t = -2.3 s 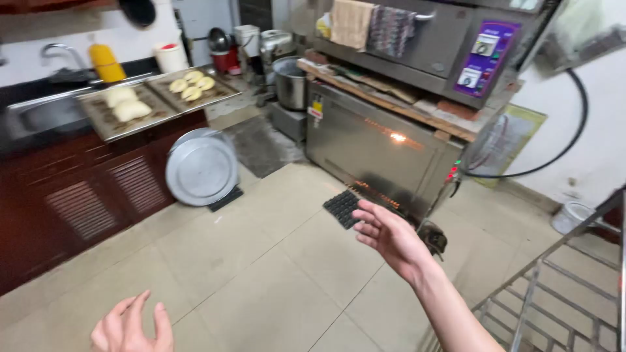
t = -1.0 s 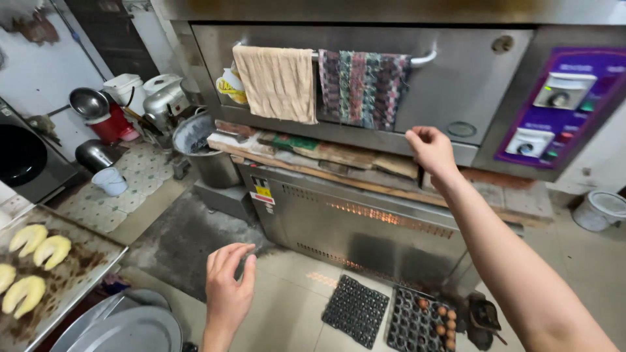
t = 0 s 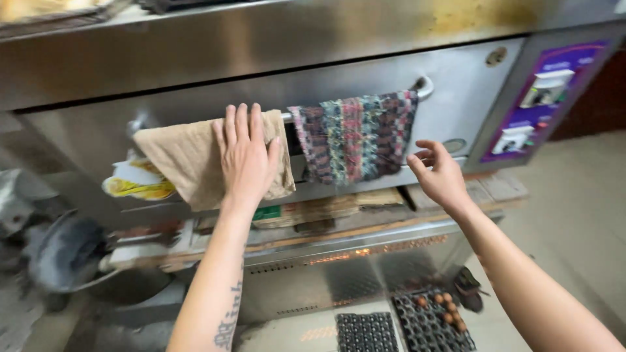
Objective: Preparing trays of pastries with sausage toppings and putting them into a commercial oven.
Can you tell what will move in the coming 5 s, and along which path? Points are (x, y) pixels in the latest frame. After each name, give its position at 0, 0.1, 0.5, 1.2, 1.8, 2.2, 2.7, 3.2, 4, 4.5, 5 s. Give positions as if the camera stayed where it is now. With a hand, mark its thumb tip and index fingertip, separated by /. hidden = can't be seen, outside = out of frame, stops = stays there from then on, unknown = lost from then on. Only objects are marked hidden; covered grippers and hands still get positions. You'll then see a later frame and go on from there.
steel oven door: (293, 137) (289, 143) (311, 132) (610, 77) stops
left hand: (277, 142)/(257, 109) (291, 143)/(274, 111) (320, 120)/(296, 89) outside outside unknown
right hand: (409, 160)/(418, 146) (411, 174)/(420, 162) (539, 245)/(510, 242) outside unknown

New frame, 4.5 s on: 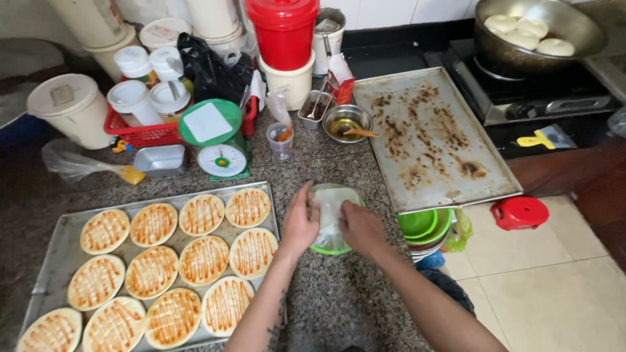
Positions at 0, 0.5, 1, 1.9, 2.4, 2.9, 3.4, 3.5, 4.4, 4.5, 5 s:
green bowl of sausage slices: (331, 220) (323, 221) (332, 220) (333, 219) (345, 247) (348, 264) stops
clear plastic bag: (331, 210) (328, 216) (332, 215) (333, 203) (342, 218) (344, 231) (351, 232) stops
plastic container with pale green lid: (335, 208) (335, 208) (335, 208) (335, 208) (335, 208) (335, 208) (365, 253) (363, 252) (352, 243) (350, 245) (336, 246)
left hand: (315, 206)/(311, 184) (298, 227)/(298, 225) (332, 247)/(336, 233) (310, 230)/(293, 224) (308, 225)/(305, 238) (299, 236)/(293, 241) (396, 274)/(352, 226) (399, 280)/(357, 225) (364, 254)/(339, 215) (366, 255)/(339, 217) (335, 247)/(322, 220)
right hand: (343, 220)/(346, 217) (394, 215)/(393, 212) (352, 246)/(337, 229) (366, 209)/(378, 197) (369, 211)/(370, 222) (374, 233)/(382, 238) (402, 229)/(399, 222) (391, 231)/(386, 228) (379, 232)/(367, 230) (374, 236)/(371, 232) (374, 232)/(361, 234)

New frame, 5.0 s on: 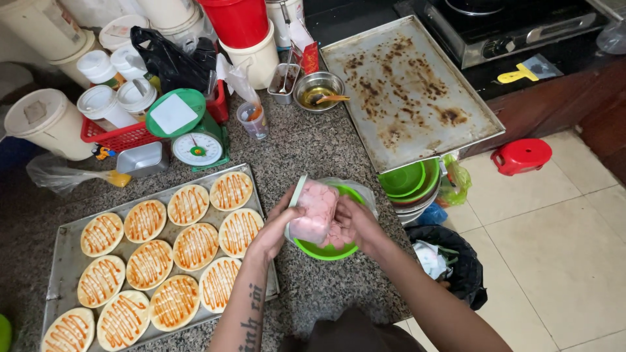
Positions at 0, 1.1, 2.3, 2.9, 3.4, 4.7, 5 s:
plastic container with pale green lid: (312, 210) (307, 200) (284, 192) (285, 139) (284, 145) (286, 156) (286, 156)
pile of pink sausage slices: (336, 235) (330, 238) (326, 225) (323, 210) (320, 218) (322, 221) (320, 223)
left hand: (304, 210)/(294, 187) (299, 203)/(282, 182) (259, 193)/(275, 185) (298, 148)/(269, 123) (310, 160)/(288, 136) (314, 250)/(305, 235) (302, 249)/(298, 233)
right hand: (344, 191)/(337, 195) (336, 202)/(330, 208) (335, 223)/(333, 226) (334, 225)/(331, 222) (327, 222)/(324, 210) (329, 213)/(325, 213) (328, 208)/(323, 209)

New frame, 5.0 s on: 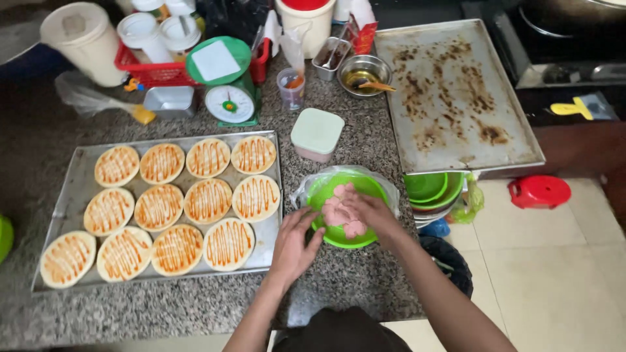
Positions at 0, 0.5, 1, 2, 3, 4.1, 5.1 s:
pile of pink sausage slices: (343, 210) (379, 216) hidden hidden hidden hidden hidden
left hand: (322, 232)/(321, 215) (372, 238)/(376, 224) outside unknown
right hand: (354, 197)/(347, 196) (455, 243)/(445, 238) outside unknown

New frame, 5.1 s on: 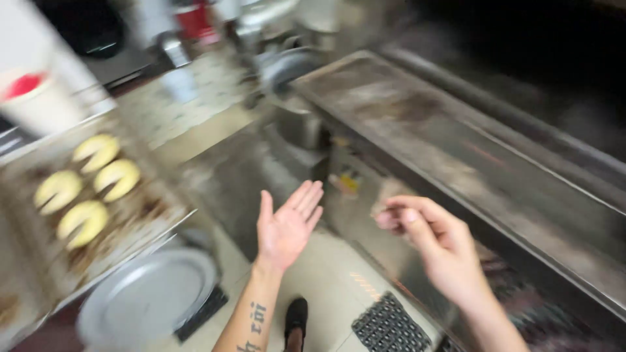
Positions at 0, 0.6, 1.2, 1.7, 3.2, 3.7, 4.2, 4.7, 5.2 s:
baking tray with two dough buns: (12, 293) (12, 293) (29, 185) (25, 199) (96, 119) (233, 113) (290, 127) (285, 129) (321, 109)
baking tray with four croissants: (93, 200) (93, 200) (171, 122) (154, 126) (350, 145) (443, 243) (484, 280) (453, 273) (494, 221)
left hand: (264, 192)/(311, 183) (157, 251)/(213, 230) (65, 260)/(81, 254) (67, 272)/(67, 270) (83, 213)/(79, 187) (206, 171)/(217, 163) (254, 175)/(264, 163) (254, 167)/(266, 173) (306, 153)/(311, 176)
right hand: (408, 216)/(388, 203) (176, 223)/(176, 210) (229, 163)/(225, 177) (207, 167)/(205, 170) (415, 259)/(410, 235) outside/(492, 351) outside outside (532, 340)/(499, 319)

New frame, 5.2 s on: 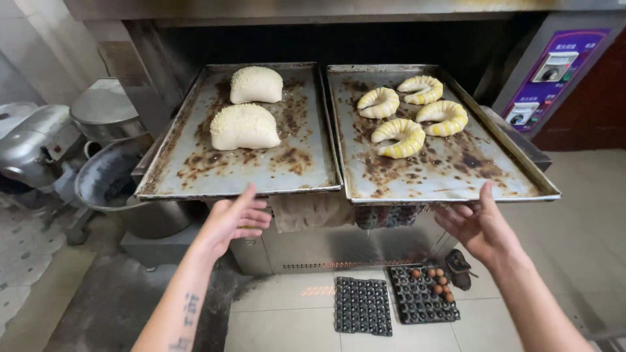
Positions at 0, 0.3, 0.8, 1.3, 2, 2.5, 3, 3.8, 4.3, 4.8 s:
steel oven door: (342, 176) (342, 176) (342, 176) (342, 176) (342, 176) (342, 176) (342, 176) (428, 101) (488, 79) (479, 104)
baking tray with two dough buns: (249, 127) (278, 113) (289, 106) (312, 78) (315, 67) (316, 63) (316, 63) (316, 63) hidden hidden
baking tray with four croissants: (423, 129) (436, 118) (438, 122) (431, 86) (419, 69) (420, 69) (425, 53) (425, 53) hidden hidden
left hand: (253, 183)/(263, 207) (252, 186)/(255, 175) (261, 173)/(259, 172) (292, 116)/(288, 118) (296, 95)/(294, 94) (340, 106)/(340, 100) unknown
right hand: (493, 182)/(460, 196) (498, 199)/(495, 188) (513, 201)/(506, 192) (477, 128)/(477, 127) (459, 93)/(460, 96) (459, 94)/(467, 98) (439, 107)/(448, 110) (598, 183)/(602, 176) (565, 179)/(565, 171) (583, 182)/(583, 181)

